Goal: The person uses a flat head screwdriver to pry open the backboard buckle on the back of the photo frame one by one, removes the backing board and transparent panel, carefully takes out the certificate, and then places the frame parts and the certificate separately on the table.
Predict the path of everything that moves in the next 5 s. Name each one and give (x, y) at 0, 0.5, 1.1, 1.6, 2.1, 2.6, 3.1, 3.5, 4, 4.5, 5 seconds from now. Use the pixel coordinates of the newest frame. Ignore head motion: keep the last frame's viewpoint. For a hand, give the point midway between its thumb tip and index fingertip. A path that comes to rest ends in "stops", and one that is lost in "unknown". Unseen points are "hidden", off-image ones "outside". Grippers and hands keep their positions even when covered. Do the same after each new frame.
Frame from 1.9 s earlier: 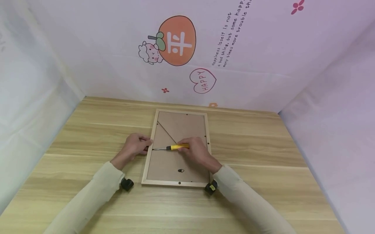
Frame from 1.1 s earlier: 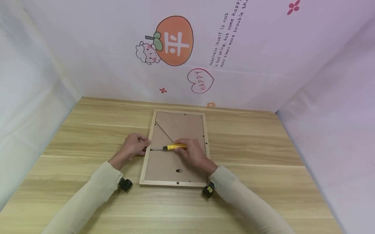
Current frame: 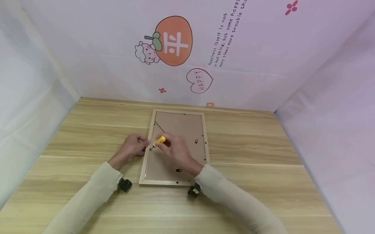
yellow-handled flat head screwdriver: (158, 142) (168, 144) (161, 143) (154, 142) (159, 142) (160, 139) (173, 139) (178, 141) (178, 139) (173, 128) (171, 123)
left hand: (152, 142) (152, 142) (153, 142) (153, 143) (152, 143) (153, 143) (153, 143) (155, 132) stops
right hand: (160, 142) (173, 144) (162, 143) (154, 143) (160, 142) (162, 140) (176, 138) (182, 141) (184, 139) (179, 127) (177, 123)

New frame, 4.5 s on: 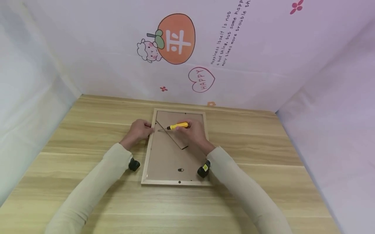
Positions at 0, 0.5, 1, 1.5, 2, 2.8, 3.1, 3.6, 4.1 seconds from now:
yellow-handled flat head screwdriver: (174, 127) (173, 122) (172, 122) (172, 121) (173, 121) (173, 119) (173, 121) (170, 117) (166, 116)
right hand: (181, 126) (178, 122) (178, 123) (180, 122) (181, 121) (179, 120) (180, 121) (174, 116) (170, 116)

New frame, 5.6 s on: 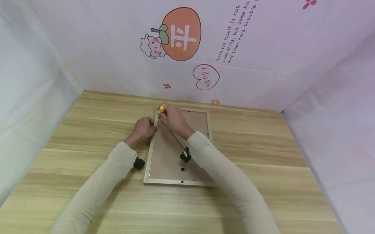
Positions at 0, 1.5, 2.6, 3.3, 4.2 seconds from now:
wooden photo frame: (181, 145) (184, 152) (183, 152) (183, 153) (180, 154)
yellow-handled flat head screwdriver: (161, 111) (186, 129) (189, 133) (191, 132) (196, 129)
left hand: (158, 126) (157, 136) (164, 113) (159, 114) (142, 124)
right hand: (161, 112) (192, 129) (196, 133) (198, 133) (203, 130)

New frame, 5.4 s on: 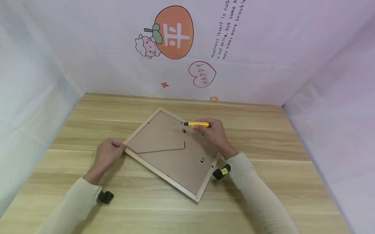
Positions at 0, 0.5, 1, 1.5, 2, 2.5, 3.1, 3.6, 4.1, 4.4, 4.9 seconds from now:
yellow-handled flat head screwdriver: (191, 124) (191, 124) (190, 125) (189, 125) (188, 125) (188, 125) (192, 124) (192, 124) (183, 131) (166, 139) (161, 139)
left hand: (127, 147) (128, 150) (135, 138) (150, 124) (155, 119) (153, 120) (145, 129) (144, 137) stops
right hand: (198, 125) (198, 125) (197, 125) (197, 126) (195, 126) (195, 126) (199, 125) (199, 125) (190, 131) (173, 138) (168, 140)

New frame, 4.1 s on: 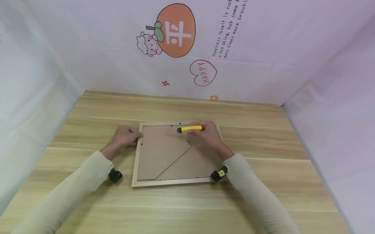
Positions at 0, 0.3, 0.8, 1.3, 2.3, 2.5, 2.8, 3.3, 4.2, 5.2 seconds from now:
yellow-handled flat head screwdriver: (185, 129) (167, 138) (162, 138) (161, 139) (156, 138) (153, 138) (152, 137) (158, 139) (150, 139) (156, 138)
right hand: (191, 130) (174, 137) (169, 138) (169, 139) (161, 138) (157, 137) (154, 137) (163, 139) (151, 141) (159, 138)

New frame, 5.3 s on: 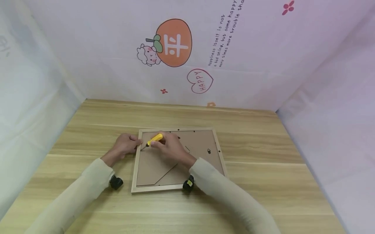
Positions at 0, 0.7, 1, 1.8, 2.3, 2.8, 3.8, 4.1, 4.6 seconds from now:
yellow-handled flat head screwdriver: (152, 141) (160, 142) (168, 144) (181, 146) (180, 144) stops
left hand: (145, 143) (144, 140) (144, 132) (153, 131) (151, 131) (146, 133) (142, 144) (141, 149) (141, 151)
right hand: (154, 142) (164, 143) (173, 144) (186, 146) (187, 145) (188, 143) stops

